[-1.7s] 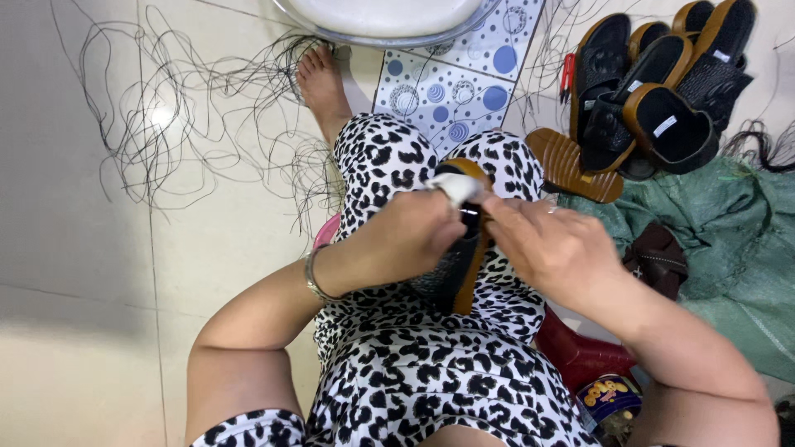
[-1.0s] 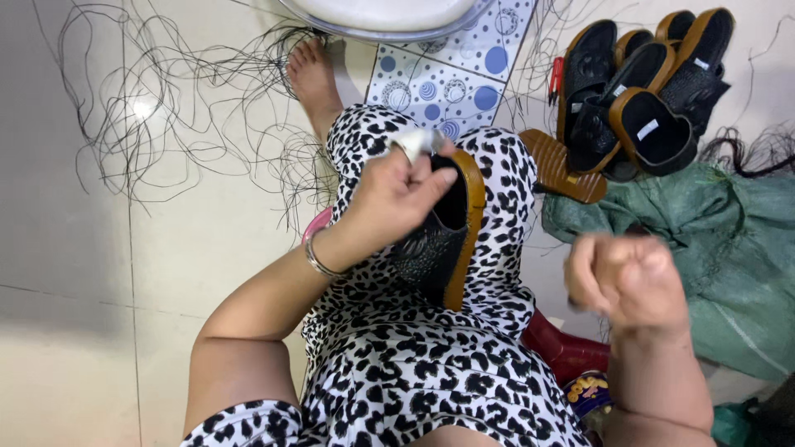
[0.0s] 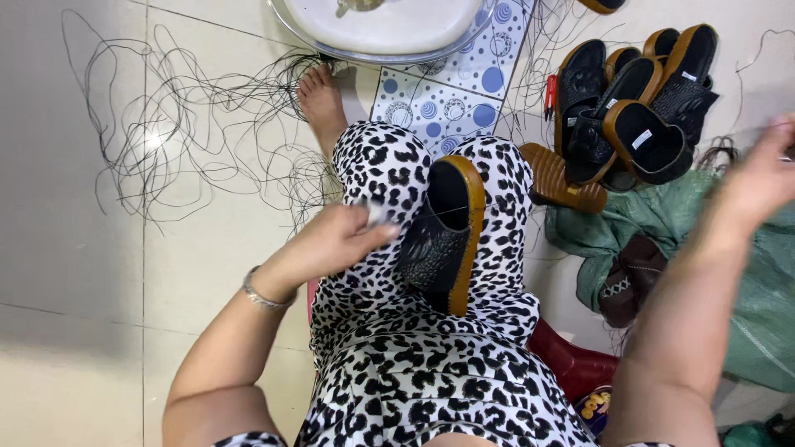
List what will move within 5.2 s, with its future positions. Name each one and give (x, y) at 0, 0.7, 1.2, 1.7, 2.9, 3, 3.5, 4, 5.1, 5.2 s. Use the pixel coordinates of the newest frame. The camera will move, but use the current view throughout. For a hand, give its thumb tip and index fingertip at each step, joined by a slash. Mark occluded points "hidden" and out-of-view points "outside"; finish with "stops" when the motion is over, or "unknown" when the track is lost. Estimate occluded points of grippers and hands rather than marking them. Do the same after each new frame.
stitching awl: hidden (567, 158) (550, 183) (535, 206) (550, 207) (605, 217) (670, 173) (721, 138) (506, 202) (503, 201)
black stitching thread: (457, 210) (436, 181) (346, 190) (450, 207) hidden hidden hidden hidden (351, 204) (352, 206)
left hand: (400, 228)/(375, 248) (315, 66)/(349, 83) (218, 146)/(211, 158) (467, 193)/(476, 167) (454, 200)/(440, 206) (453, 196)/(449, 177) (458, 184)/(456, 167) (410, 234)/(421, 238) (221, 155)/(202, 164) (268, 145)/(259, 140)
right hand: (767, 127)/(752, 133) (548, 171)/(536, 200) (539, 226)/(521, 184) (545, 219)/(493, 200) (568, 226)/(545, 207) (561, 221)/(542, 203) (500, 236)/(484, 245) (686, 130)/(694, 122) (524, 221)/(500, 189) (519, 216)/(489, 191)

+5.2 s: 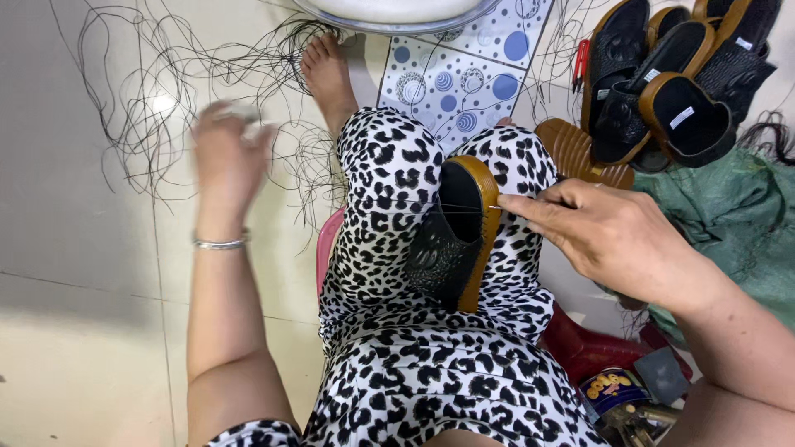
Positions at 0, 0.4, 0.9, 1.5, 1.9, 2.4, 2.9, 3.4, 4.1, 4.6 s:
black slide sandal with tan sole: (456, 236) (457, 238) (462, 242) (458, 247) (459, 242) (465, 247) (469, 244) (486, 245) (486, 249) (477, 252)
stitching awl: (524, 209) (552, 205) (505, 203) (495, 203) (520, 201) (551, 198) (501, 204) (503, 202) (516, 200) (496, 200)
black stitching thread: (360, 196) (454, 210) hidden hidden hidden hidden hidden hidden (423, 176) hidden
left hand: (270, 131)/(260, 125) (478, 195)/(470, 170) (474, 221)/(438, 206) (463, 204)/(446, 219) (449, 183)/(456, 142) (491, 228)/(471, 153) (462, 221)/(448, 218) (456, 212)/(457, 203) (403, 174)/(406, 158) (451, 217)/(435, 222)
right hand: (541, 225)/(509, 198) (564, 222)/(509, 197) (507, 212)/(511, 190) (508, 210)/(501, 193) (677, 184)/(656, 152) (556, 210)/(508, 195) (499, 205)/(510, 205) (509, 206)/(499, 197) (508, 210)/(498, 202) (501, 210)/(496, 200)

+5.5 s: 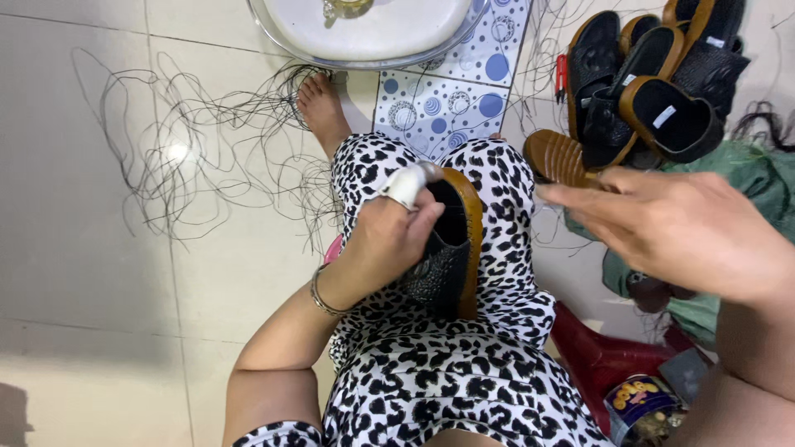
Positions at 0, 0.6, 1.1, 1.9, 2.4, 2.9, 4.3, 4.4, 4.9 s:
black slide sandal with tan sole: (445, 248) (437, 243) (414, 240) (414, 240) (414, 240) (410, 230) (428, 244) (434, 250) (436, 253)
stitching awl: (594, 187) (544, 234) (790, 100) (547, 202) (502, 195) (487, 192) (558, 201) (564, 202) (549, 206)
black stitching thread: hidden (454, 214) (448, 222) (404, 208) (381, 201) hidden (442, 206) (482, 204) (474, 204)
left hand: (439, 202)/(442, 176) (426, 194)/(421, 173) (408, 257)/(385, 268) (482, 235)/(472, 187) (278, 170)/(280, 169) (464, 227)/(446, 165) (432, 182)/(430, 161) (440, 190)/(432, 164) (430, 192)/(429, 178)
right hand: (597, 221)/(541, 190) (505, 246)/(484, 251) (750, 75)/(740, 74) (506, 195)/(497, 203) (518, 209)/(480, 188) (519, 194)/(497, 191) (598, 207)/(598, 231) (536, 202)/(532, 202) (507, 204)/(503, 209)

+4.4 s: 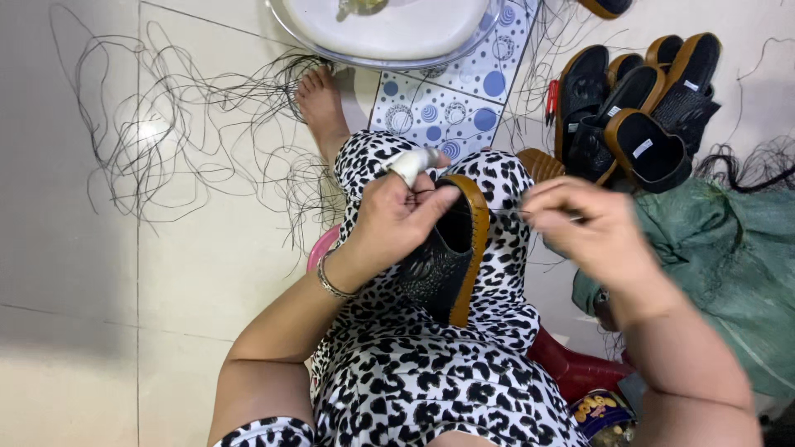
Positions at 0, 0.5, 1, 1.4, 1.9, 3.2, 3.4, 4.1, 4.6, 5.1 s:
black slide sandal with tan sole: (447, 253) (445, 257) (446, 258) (445, 251) (445, 251) (526, 255) (545, 257) outside hidden hidden
stitching awl: (569, 217) (557, 219) (538, 238) (535, 229) (533, 219) (607, 260) (624, 268) hidden hidden hidden
black stitching thread: (491, 212) (484, 212) (457, 220) (456, 212) (454, 212) (276, 204) hidden hidden hidden hidden
left hand: (452, 195)/(447, 169) (442, 196)/(442, 183) (438, 196)/(436, 180) (415, 223)/(415, 228) (315, 130)/(371, 134) (86, 236)/(120, 242) (151, 217)/(165, 218) (356, 283)/(367, 279) (346, 247)/(362, 252) (352, 245)/(368, 256)
right hand: (543, 215)/(537, 214) (517, 214)/(513, 219) (496, 240)/(490, 255) (652, 111)/(641, 118) (502, 224)/(491, 215) (595, 218)/(611, 160) (630, 226)/(652, 170) outside (525, 5)/outside outside

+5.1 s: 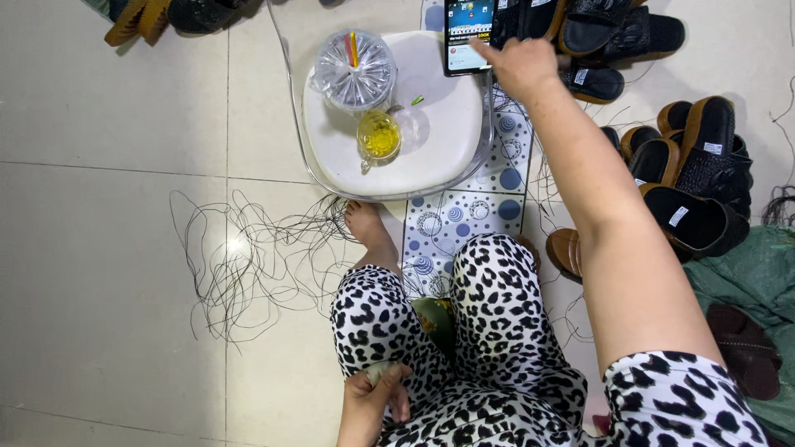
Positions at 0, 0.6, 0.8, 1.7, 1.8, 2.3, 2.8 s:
left hand: (397, 368)/(413, 376) (403, 366)/(419, 375) (406, 366)/(421, 377) (405, 368)/(420, 376) (405, 368)/(420, 376) (411, 370)/(423, 376) (412, 373)/(425, 379)
right hand: (504, 67)/(470, 41) (532, 85)/(500, 50) (503, 76)/(463, 51) (524, 29)/(513, 6) (530, 52)/(500, 16) (514, 79)/(476, 48) (522, 101)/(485, 69)

